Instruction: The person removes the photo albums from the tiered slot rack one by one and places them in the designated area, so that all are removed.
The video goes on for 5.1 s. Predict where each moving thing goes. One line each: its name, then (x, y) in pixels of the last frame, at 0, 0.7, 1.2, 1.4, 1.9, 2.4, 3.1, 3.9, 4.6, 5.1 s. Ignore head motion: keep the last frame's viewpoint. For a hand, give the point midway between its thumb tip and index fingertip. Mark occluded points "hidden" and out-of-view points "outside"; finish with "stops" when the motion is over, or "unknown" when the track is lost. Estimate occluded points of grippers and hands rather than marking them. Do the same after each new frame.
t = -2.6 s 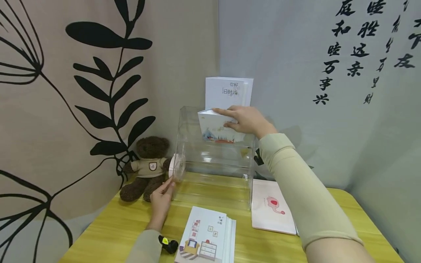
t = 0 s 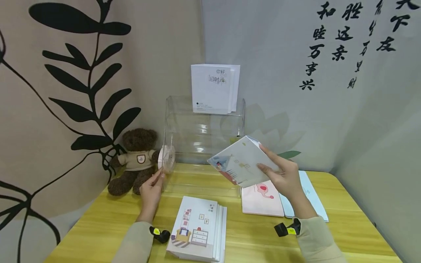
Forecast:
photo album with blue tent illustration: (243, 162) (246, 189) (246, 203) (248, 211) (247, 222) (242, 228) (242, 230) (242, 233) (239, 231) (239, 231)
right hand: (255, 158) (253, 175) (250, 183) (249, 187) (245, 194) (239, 200) (238, 204) (238, 206) (239, 203) (240, 200)

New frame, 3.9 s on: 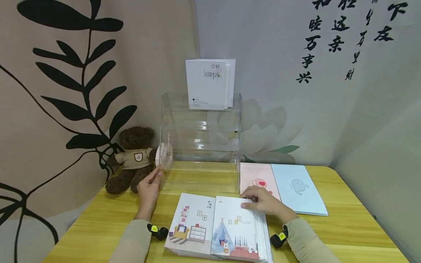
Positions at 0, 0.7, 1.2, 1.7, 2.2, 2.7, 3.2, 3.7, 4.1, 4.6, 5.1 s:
white photo album with Chinese title: (210, 85) (210, 85) (210, 85) (210, 85) (210, 85) (210, 85) (210, 86) (209, 90) (209, 91) (202, 103) (206, 101)
right hand: (235, 202) (237, 199) (238, 196) (242, 173) (234, 124) (221, 76) (212, 71) (210, 84) (211, 88) (207, 106) (212, 104)

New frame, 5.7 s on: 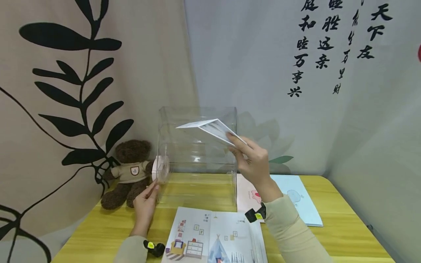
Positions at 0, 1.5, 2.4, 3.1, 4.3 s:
white photo album with Chinese title: (210, 130) (235, 168) (293, 234) (290, 242) (286, 243)
right hand: (224, 142) (253, 172) (294, 208) (286, 216) (280, 217)

